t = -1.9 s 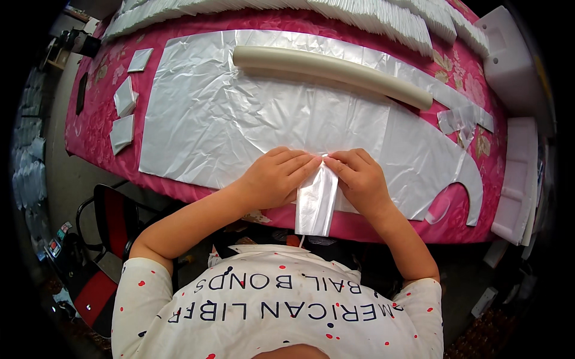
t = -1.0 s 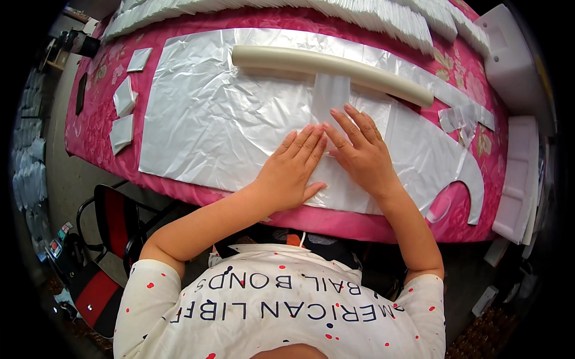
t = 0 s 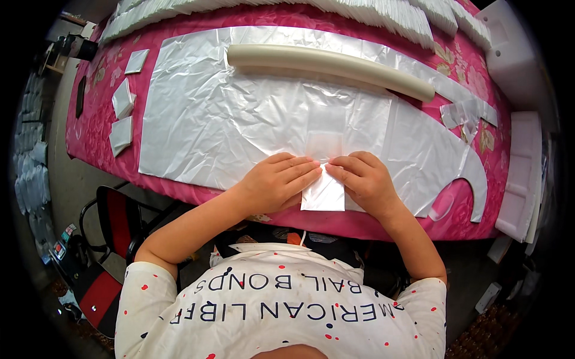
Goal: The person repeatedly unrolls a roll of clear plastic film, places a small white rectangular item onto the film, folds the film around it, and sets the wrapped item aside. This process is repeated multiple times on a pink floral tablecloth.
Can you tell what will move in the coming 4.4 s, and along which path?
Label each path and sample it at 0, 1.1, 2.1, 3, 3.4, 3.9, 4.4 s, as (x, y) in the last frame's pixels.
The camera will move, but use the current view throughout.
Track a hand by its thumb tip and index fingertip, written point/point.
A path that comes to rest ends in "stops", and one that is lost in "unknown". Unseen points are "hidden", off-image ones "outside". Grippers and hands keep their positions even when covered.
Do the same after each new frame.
cream plastic tube: (334, 63) (334, 63) (334, 63) (338, 67) (336, 130) (353, 138) (370, 146)
thin white plastic apron: (323, 166) (328, 140) (205, 162) (139, 55) stops
thin white plastic apron: (272, 109) (272, 109) (272, 109) (272, 109) (272, 109) (325, 110) (321, 115)
left hand: (300, 188)/(321, 169) (345, 174)/(328, 111) (186, 167)/(185, 158) (196, 72)/(201, 40) (339, 167)/(344, 112) unknown
right hand: (340, 176)/(331, 166) (342, 153)/(353, 148) (243, 199)/(243, 151) (367, 94)/(373, 59) (356, 176)/(366, 144) (474, 185)/(477, 180) (356, 221)/(364, 207)

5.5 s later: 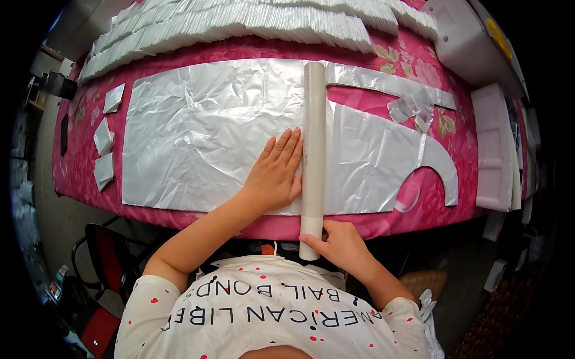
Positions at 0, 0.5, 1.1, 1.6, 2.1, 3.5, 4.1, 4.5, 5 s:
cream plastic tube: (314, 157) (315, 158) (315, 158) (315, 158) (315, 158) (152, 159) (145, 163) (206, 113) (242, 143)
thin white plastic apron: (235, 136) (236, 133) (237, 133) (230, 134) (234, 130) (172, 140) (176, 133) (233, 91) (261, 120)
right hand: (303, 235)/(321, 236) (331, 74)/(321, 81) (462, 96)/(458, 87) (246, 62)/(234, 49) (158, 181)/(156, 143) (155, 182)/(143, 159) (118, 130)/(126, 117) (170, 119)/(191, 100) (216, 124)/(233, 112)

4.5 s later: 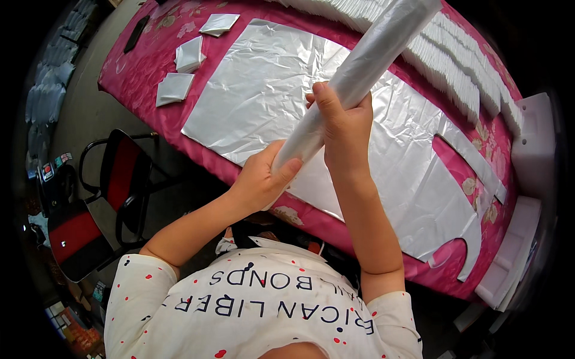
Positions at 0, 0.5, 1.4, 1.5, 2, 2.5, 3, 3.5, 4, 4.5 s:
cream plastic tube: (336, 97) (349, 143) (343, 162) (331, 181) (322, 189) (299, 212) (345, 190) (363, 175) (378, 175) (383, 191)
thin white plastic apron: (346, 85) (365, 129) (362, 155) (352, 172) (348, 179) (428, 177) (381, 165) (384, 158) (378, 150) (372, 161)
left hand: (303, 172)/(295, 149) (313, 217)/(311, 199) (301, 194)/(295, 206) (292, 209)/(285, 218) (279, 225)/(277, 225) (249, 239)/(254, 228) (316, 188)/(334, 161) (324, 239)/(356, 205) (334, 251)/(360, 216) (328, 244)/(361, 222)
right hand: (317, 84)/(335, 77) (350, 117)/(356, 110) (394, 117)/(392, 114) (424, 119)/(423, 116) (405, 143)/(402, 150) (480, 160)/(477, 162) (435, 126)/(432, 130) (430, 116)/(428, 116) (389, 198)/(395, 171) (400, 210)/(406, 186)

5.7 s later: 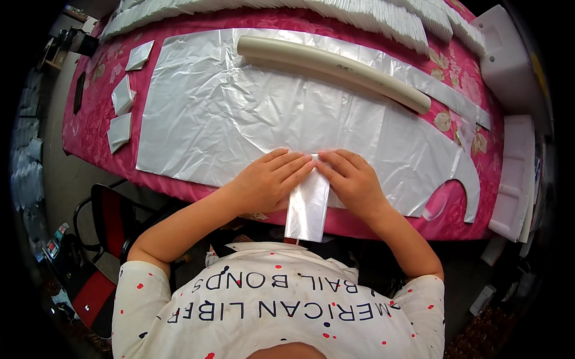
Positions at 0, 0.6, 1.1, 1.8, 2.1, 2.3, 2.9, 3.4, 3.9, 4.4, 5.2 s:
thin white plastic apron: (307, 190) (323, 125) (322, 118) (318, 166) (323, 153) (323, 141) (325, 139) (323, 142) (259, 209) (260, 169) (256, 145)
left hand: (294, 192)/(312, 166) (319, 174)/(319, 127) (310, 169)/(315, 136) (295, 197)/(317, 174) (303, 171)/(312, 142) (308, 152)/(298, 116) (323, 159)/(318, 113) (343, 177)/(328, 118) (262, 223)/(269, 191) (240, 187)/(263, 189) (230, 164)/(220, 124)
right hand: (331, 177)/(321, 162) (332, 141)/(335, 146) (330, 152)/(325, 121) (333, 180)/(328, 172) (336, 164)/(334, 163) (334, 146)/(337, 156) (331, 141)/(339, 155) (341, 151)/(349, 154) (300, 195)/(298, 176) (281, 177)/(282, 168) (280, 161)/(272, 149)

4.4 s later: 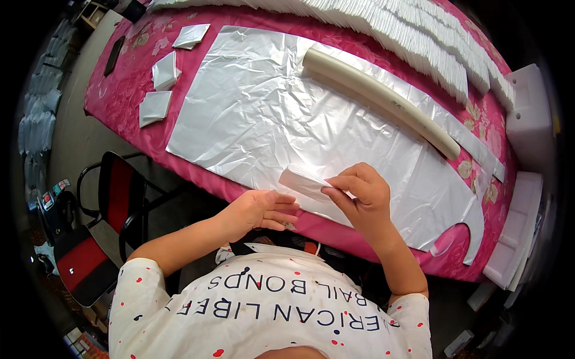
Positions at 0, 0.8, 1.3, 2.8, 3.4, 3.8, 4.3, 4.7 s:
cream plastic tube: (385, 98) (385, 98) (385, 98) (385, 98) (385, 98) (385, 98) (378, 124) (392, 179)
thin white plastic apron: (307, 183) (315, 161) (313, 201) (337, 145) (187, 32) stops
left hand: (280, 195)/(295, 200) (279, 172)/(276, 130) (285, 213)/(301, 185) (279, 156)/(290, 156) (186, 32)/(196, 36) (191, 42)/(201, 54) (347, 184)/(360, 143) (382, 221)/(406, 177)
right hand: (322, 194)/(326, 186) (329, 180)/(329, 169) (328, 212)/(329, 195) (347, 168)/(350, 157) (334, 183)/(331, 169) (361, 172)/(361, 156) (397, 174)/(413, 149) (443, 211)/(455, 196)

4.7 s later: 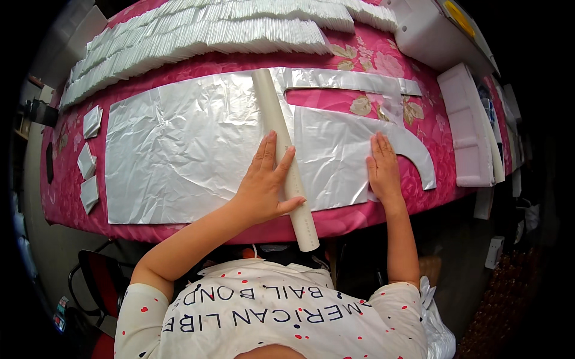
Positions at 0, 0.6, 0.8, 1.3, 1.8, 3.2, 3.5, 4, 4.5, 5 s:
thin white plastic apron: (241, 145) (238, 147) (236, 145) (218, 150) (210, 150) (199, 146) (180, 154) (189, 153) (195, 155) (201, 151)
left hand: (298, 198)/(293, 148) (308, 192)/(306, 161) (251, 173)/(253, 169) (166, 155)/(176, 135) (269, 176)/(268, 141) (274, 177)/(273, 141) (249, 137)/(249, 109) (251, 88)/(251, 80) (230, 94)/(229, 85) (162, 145)/(167, 137)
right hand: (369, 157)/(373, 137) (332, 184)/(339, 178) (280, 227)/(278, 208) (282, 240)/(294, 236) (281, 155)/(293, 172) (122, 176)/(132, 158) (218, 189)/(209, 153) (292, 190)/(286, 155) (289, 198)/(283, 162) (288, 197)/(282, 162)

